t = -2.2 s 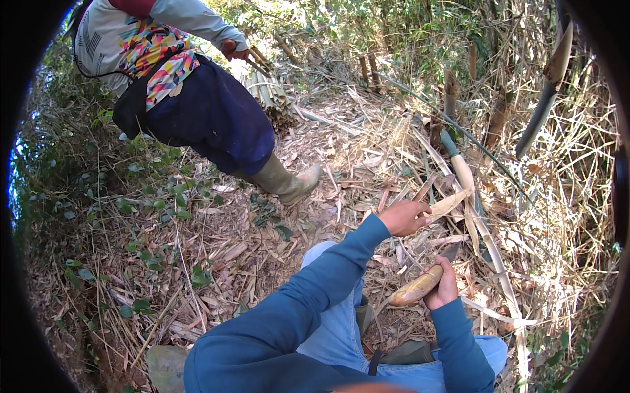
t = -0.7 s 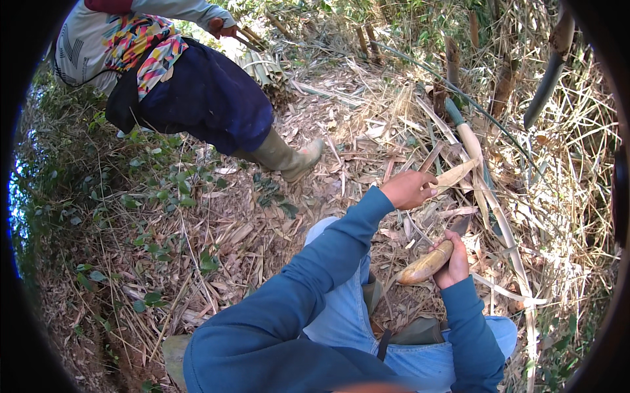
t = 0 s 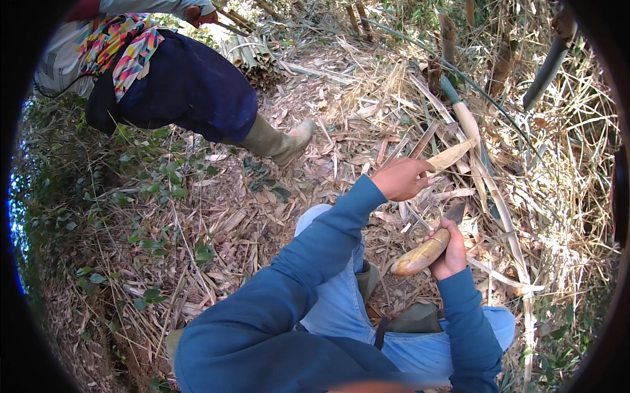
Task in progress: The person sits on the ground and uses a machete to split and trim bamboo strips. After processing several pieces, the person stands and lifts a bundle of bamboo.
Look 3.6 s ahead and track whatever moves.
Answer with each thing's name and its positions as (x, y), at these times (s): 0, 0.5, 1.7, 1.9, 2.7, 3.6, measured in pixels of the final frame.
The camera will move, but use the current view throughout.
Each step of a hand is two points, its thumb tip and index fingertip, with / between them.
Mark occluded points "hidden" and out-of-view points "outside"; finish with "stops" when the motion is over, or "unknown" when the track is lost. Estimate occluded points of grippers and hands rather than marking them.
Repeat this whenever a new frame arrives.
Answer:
machete with wooden handle: (433, 245) (433, 285) outside hidden (264, 348) (276, 196)
left hand: (431, 182)/(430, 171) (382, 194)/(385, 184) (99, 373)/(98, 330) (98, 373)/(97, 329) (92, 373)/(87, 322) (55, 105)/(64, 104)
right hand: (446, 219)/(443, 224) (440, 264)/(434, 271) unknown

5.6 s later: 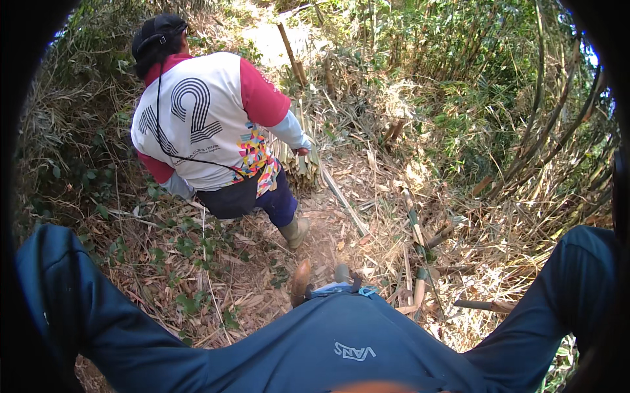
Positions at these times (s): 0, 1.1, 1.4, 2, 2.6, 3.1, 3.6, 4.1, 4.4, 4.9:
tied bundle of bamboo strips: (298, 157) (298, 157) (298, 157) (298, 157) (298, 157) (298, 157) (298, 157) (298, 157) (280, 141) (280, 142)

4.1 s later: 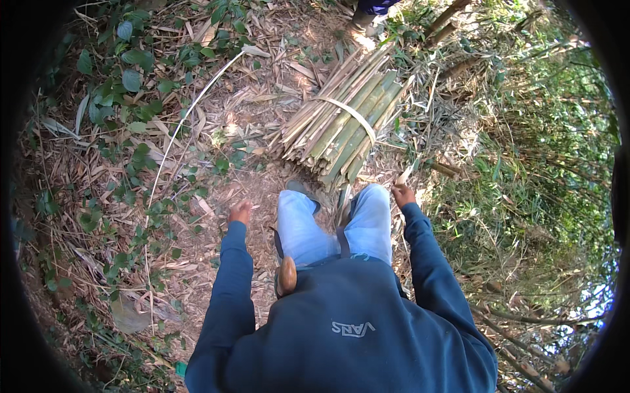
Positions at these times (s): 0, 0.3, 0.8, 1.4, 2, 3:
tied bundle of bamboo strips: (342, 118) (345, 116) (343, 114) (354, 130) (361, 139) (359, 136)
left hand: (249, 202)/(249, 200) (314, 132)/(308, 128) (338, 138)/(325, 128) (366, 154)/(352, 147) (281, 159)/(275, 161) (261, 159)/(254, 156)
right hand: (390, 188)/(395, 186) (353, 113)/(362, 105) (345, 117)/(345, 104) (368, 131)/(370, 121) (383, 141)/(388, 128) (385, 143)/(384, 130)

